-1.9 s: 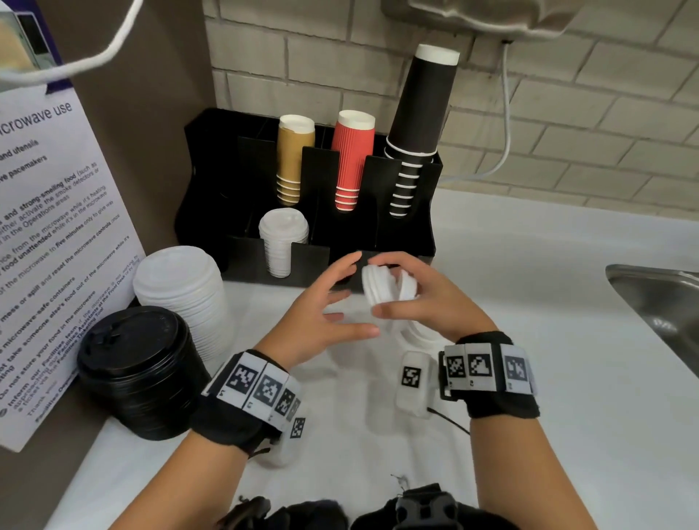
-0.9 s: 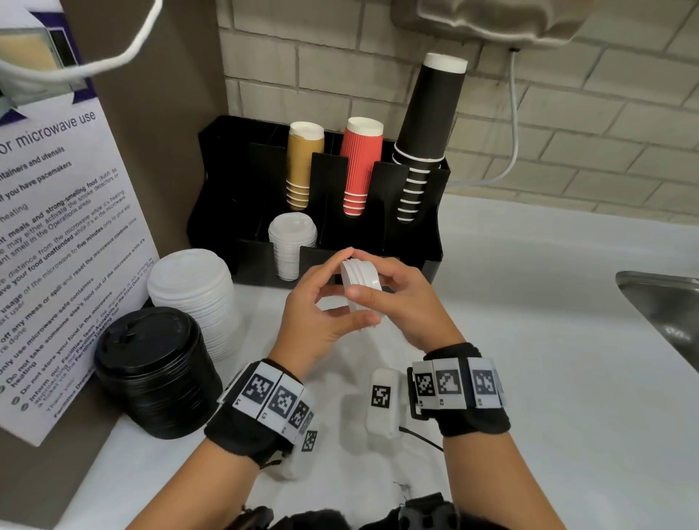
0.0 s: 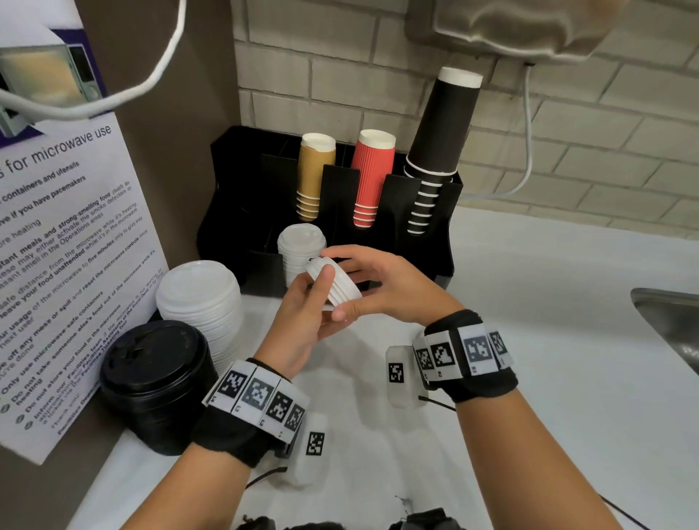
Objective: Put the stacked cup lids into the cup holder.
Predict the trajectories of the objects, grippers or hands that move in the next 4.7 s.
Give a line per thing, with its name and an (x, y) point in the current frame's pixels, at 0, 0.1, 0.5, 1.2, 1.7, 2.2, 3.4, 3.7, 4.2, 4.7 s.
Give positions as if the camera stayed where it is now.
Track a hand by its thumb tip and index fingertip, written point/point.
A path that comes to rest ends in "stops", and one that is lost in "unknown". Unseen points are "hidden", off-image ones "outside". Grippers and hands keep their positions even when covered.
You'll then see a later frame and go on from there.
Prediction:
small stack of white lids: (335, 284) (327, 282) (318, 206) (290, 233) (304, 234) (304, 234) (304, 234) (304, 234) (304, 234) hidden
small stack of white lids: (434, 352) (434, 352) (434, 352) hidden hidden (436, 341) (369, 294) (361, 284) (313, 204) (292, 227)
left hand: (331, 268)/(338, 263) (322, 263)/(329, 260) (290, 257)/(308, 272) (309, 286)/(316, 290) (310, 287)/(317, 286) (317, 294)/(328, 293) (385, 338)/(361, 256) (377, 326)/(348, 244) (349, 315)/(344, 298) (345, 317)/(342, 305)
right hand: (333, 314)/(323, 252) (325, 311)/(315, 250) (309, 234)/(308, 186) (296, 258)/(287, 214) (318, 237)/(343, 194) (429, 372)/(425, 317) (362, 320)/(358, 258) (353, 309)/(354, 252) (309, 229)/(309, 183) (300, 259)/(287, 205)

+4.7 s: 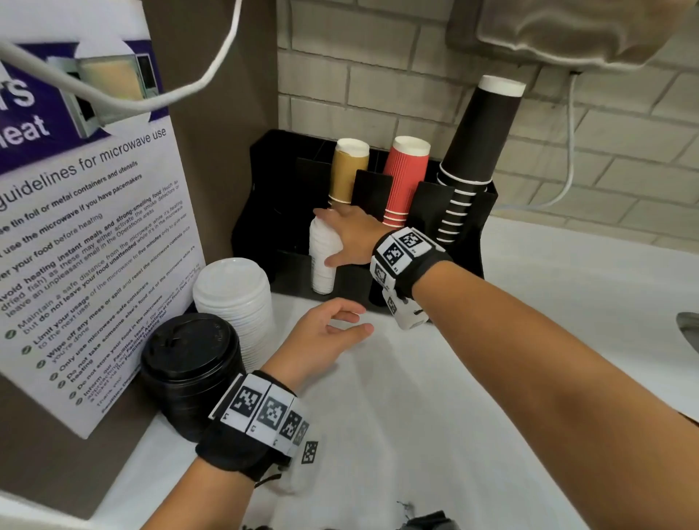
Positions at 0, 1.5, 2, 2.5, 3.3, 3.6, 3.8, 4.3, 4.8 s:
stack of black lids: (192, 369) (222, 393) (258, 391) (303, 374) (335, 317) (326, 319) (325, 317) (319, 318) (321, 323)
left hand: (372, 322)/(369, 309) (221, 393)/(206, 339) (252, 394)/(272, 329) (304, 371)/(329, 324) (327, 298)/(344, 272) (318, 285)/(333, 273) (312, 273)/(333, 265) (289, 242)/(303, 234) (350, 277)/(311, 191)
right hand: (328, 261)/(319, 208) (286, 386)/(305, 359) (298, 414)/(268, 355) (319, 384)/(299, 318) (330, 344)/(342, 280) (324, 347)/(337, 287) (326, 330)/(342, 266) (307, 319)/(301, 260) (319, 257)/(311, 206)

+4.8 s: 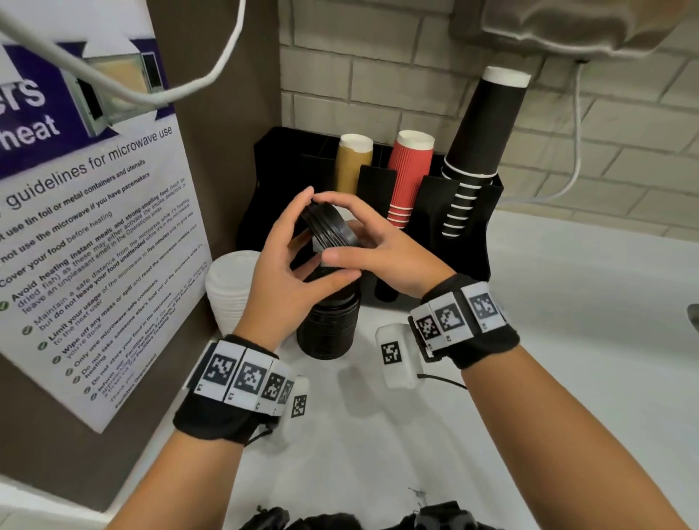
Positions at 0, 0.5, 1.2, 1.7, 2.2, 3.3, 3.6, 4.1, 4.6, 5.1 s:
small bunch of black lids: (331, 232) (350, 245) (395, 234) hidden hidden hidden hidden hidden hidden hidden
small bunch of black lids: hidden hidden hidden hidden hidden (344, 252) (355, 253) (377, 222) (386, 273) hidden
left hand: (357, 271)/(316, 187) (378, 288)/(339, 199) (311, 240)/(306, 216) (314, 253)/(313, 233) (292, 248)/(291, 230) (356, 290)/(331, 215) (373, 295)/(343, 211) (356, 275)/(330, 206) (313, 262)/(313, 236) (313, 264)/(313, 241)
right hand: (325, 252)/(316, 201) (354, 262)/(341, 208) (385, 260)/(401, 217) (387, 296)/(382, 272) (324, 286)/(318, 255) (354, 261)/(345, 217) (362, 262)/(355, 216) (365, 241)/(375, 196) (389, 287)/(382, 245) (386, 299)/(379, 258)

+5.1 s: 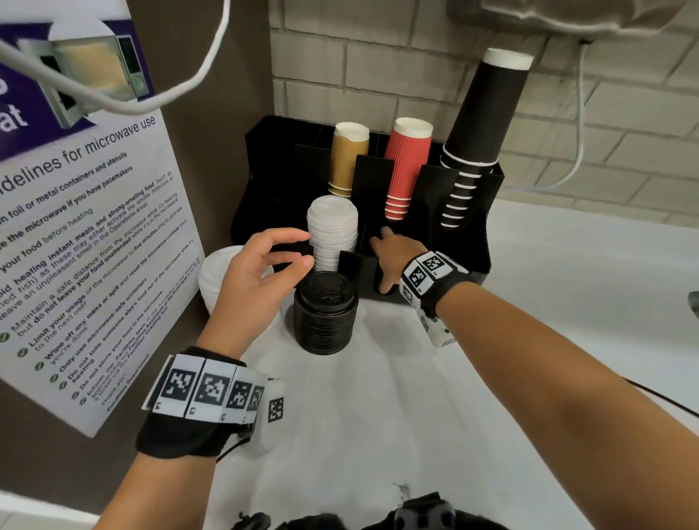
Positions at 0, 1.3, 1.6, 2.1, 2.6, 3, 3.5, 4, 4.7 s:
small bunch of black lids: hidden (337, 251) (342, 260) (346, 259) (392, 226) (383, 266) hidden hidden hidden
left hand: (308, 259)/(308, 235) (344, 294)/(316, 221) (349, 295)/(327, 222) (356, 295)/(334, 221) (310, 258)/(303, 229) (313, 265)/(311, 240) (311, 263)/(310, 239) (304, 260)/(304, 235) (333, 286)/(306, 224)
right hand: (384, 292)/(377, 250) (331, 268)/(333, 215) (347, 268)/(339, 221) (346, 276)/(347, 228) (383, 254)/(394, 210) (385, 282)/(380, 241) (382, 278)/(382, 257) (330, 281)/(323, 269) (331, 274)/(328, 227)

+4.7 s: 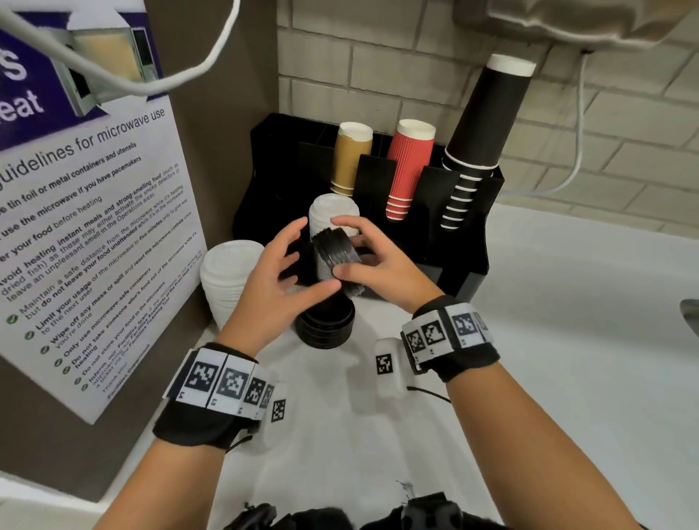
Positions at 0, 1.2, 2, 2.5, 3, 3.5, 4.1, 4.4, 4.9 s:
small bunch of black lids: (336, 254) (375, 223) (382, 248) (383, 247) (389, 246) (389, 246) hidden hidden hidden
small bunch of black lids: hidden hidden hidden hidden hidden (331, 279) (346, 266) (349, 267) (405, 208)
left hand: (334, 281)/(309, 220) (338, 276)/(311, 208) (308, 255)/(312, 241) (314, 258)/(316, 240) (304, 254)/(308, 236) (313, 273)/(308, 241) (360, 309)/(335, 227) (363, 311)/(337, 227) (334, 280)/(330, 248)
right hand: (332, 270)/(330, 224) (366, 240)/(379, 200) (383, 277)/(375, 231) (380, 274)/(381, 251) (318, 313)/(312, 278) (319, 310)/(314, 258) (353, 282)/(348, 234) (349, 285)/(349, 239) (392, 227)/(403, 186)

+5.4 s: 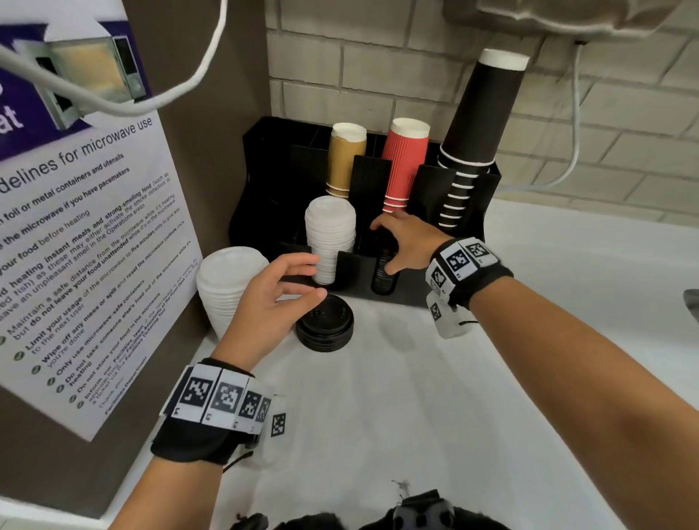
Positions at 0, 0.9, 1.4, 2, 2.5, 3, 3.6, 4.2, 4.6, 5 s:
stack of black lids: (324, 323) (324, 323) (312, 325) (366, 290) (395, 292) (406, 293) (399, 291) (396, 216) (390, 233) hidden
left hand: (323, 292)/(319, 258) (313, 280)/(313, 253) (314, 283)/(313, 255) (377, 335)/(350, 246) (385, 333)/(368, 251) (389, 336)/(373, 240) (387, 334)/(361, 240) (341, 291)/(337, 263) (346, 295)/(345, 269) (354, 293)/(353, 267)
right hand: (388, 272)/(375, 228) (364, 249)/(351, 215) (316, 350)/(307, 291) (353, 307)/(355, 249) (375, 313)/(373, 250) (382, 309)/(383, 246) (368, 307)/(371, 249) (390, 241)/(387, 197) (387, 260)/(379, 212) (384, 264)/(384, 218)

